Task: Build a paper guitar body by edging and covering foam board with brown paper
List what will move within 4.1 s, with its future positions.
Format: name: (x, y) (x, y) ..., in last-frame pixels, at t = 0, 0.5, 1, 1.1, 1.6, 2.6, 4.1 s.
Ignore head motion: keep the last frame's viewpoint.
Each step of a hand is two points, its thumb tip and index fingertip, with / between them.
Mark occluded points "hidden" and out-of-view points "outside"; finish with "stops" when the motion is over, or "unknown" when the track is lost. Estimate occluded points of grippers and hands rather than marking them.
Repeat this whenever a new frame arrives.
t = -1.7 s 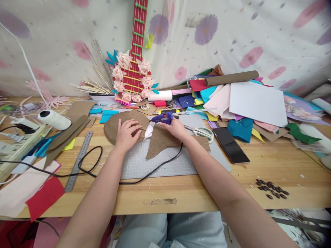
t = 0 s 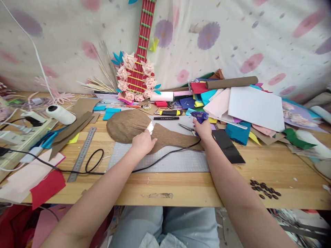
blue hot glue gun: (198, 116) (201, 119) (196, 117) (192, 119) (191, 121) (200, 125) (200, 125)
brown paper neck cover: (170, 138) (170, 138) (170, 138) (170, 138) (170, 138) (165, 135) (159, 133)
left hand: (155, 138)/(149, 137) (156, 131)/(158, 130) (142, 122)/(137, 121) (143, 122)/(135, 123) (139, 130)/(132, 127) (148, 127)/(146, 123) (140, 137)/(137, 132)

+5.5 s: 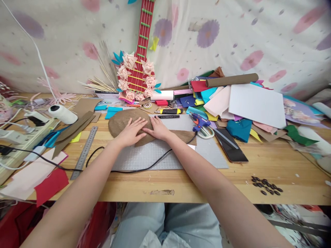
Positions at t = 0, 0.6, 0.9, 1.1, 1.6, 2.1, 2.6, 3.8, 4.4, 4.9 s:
left hand: (145, 134)/(148, 122) (143, 131)/(147, 122) (143, 132)/(148, 123) (145, 128)/(149, 122) (147, 124)/(147, 115) (147, 124)/(147, 114) (149, 132)/(148, 115) (146, 136)/(147, 116) (141, 139)/(144, 118) (141, 138)/(144, 119)
right hand: (142, 130)/(150, 118) (142, 128)/(151, 117) (150, 125)/(155, 116) (159, 130)/(159, 120) (159, 134)/(161, 126) (156, 135)/(163, 126) unknown

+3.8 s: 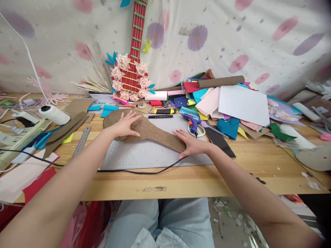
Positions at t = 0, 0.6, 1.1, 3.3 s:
guitar-shaped foam board body: (126, 125) (125, 124) (125, 124) (112, 116)
brown paper neck cover: (156, 134) (156, 135) (156, 135) (147, 137)
left hand: (140, 135)/(141, 116) (135, 138)/(138, 118) (135, 138)/(138, 119) (78, 106)/(96, 106)
right hand: (177, 157)/(172, 131) (138, 138)/(143, 119) (138, 139)/(143, 120) (138, 118)/(141, 114)

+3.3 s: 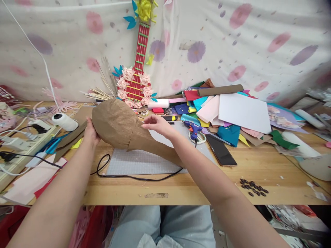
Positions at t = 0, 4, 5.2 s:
guitar-shaped foam board body: (118, 124) (119, 124) (114, 142)
brown paper neck cover: (150, 143) (165, 121) (153, 133)
right hand: (141, 126)/(144, 123) (153, 122)/(151, 121) (191, 131)/(199, 130)

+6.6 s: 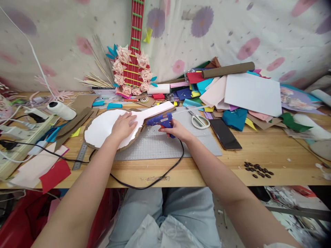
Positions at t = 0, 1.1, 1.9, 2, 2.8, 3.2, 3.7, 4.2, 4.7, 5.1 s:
right hand: (161, 130)/(164, 126) (155, 130)/(160, 129) (157, 128)/(162, 127) (157, 128)/(162, 127) (157, 126)/(161, 125) (158, 124)/(161, 121) (157, 123)/(160, 120) (157, 126)/(160, 124) (156, 128)/(160, 127) (156, 130)/(160, 129)

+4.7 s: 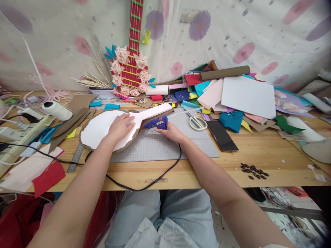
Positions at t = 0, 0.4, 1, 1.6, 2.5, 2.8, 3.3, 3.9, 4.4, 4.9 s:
blue hot glue gun: (157, 123) (157, 124) (194, 109) (185, 112) stops
brown paper neck cover: (146, 121) (148, 120) (150, 120) (150, 121) (149, 123) (149, 122) (149, 122) (150, 128) stops
left hand: (134, 123)/(134, 118) (134, 123)/(134, 117) (133, 123)/(134, 118) (133, 124)/(134, 118) (133, 124)/(134, 118) (133, 124)/(134, 118) (134, 124)/(134, 118) (133, 127)/(137, 121) (137, 131)/(139, 122) (139, 131)/(139, 122)
right hand: (154, 130)/(158, 128) (154, 131)/(158, 130) (190, 109)/(191, 110) (182, 118)/(187, 114) (145, 136)/(144, 126) (141, 131)/(144, 125) (143, 132)/(142, 124) (146, 128)/(146, 128) (143, 127)/(144, 126) (142, 126)/(142, 124)

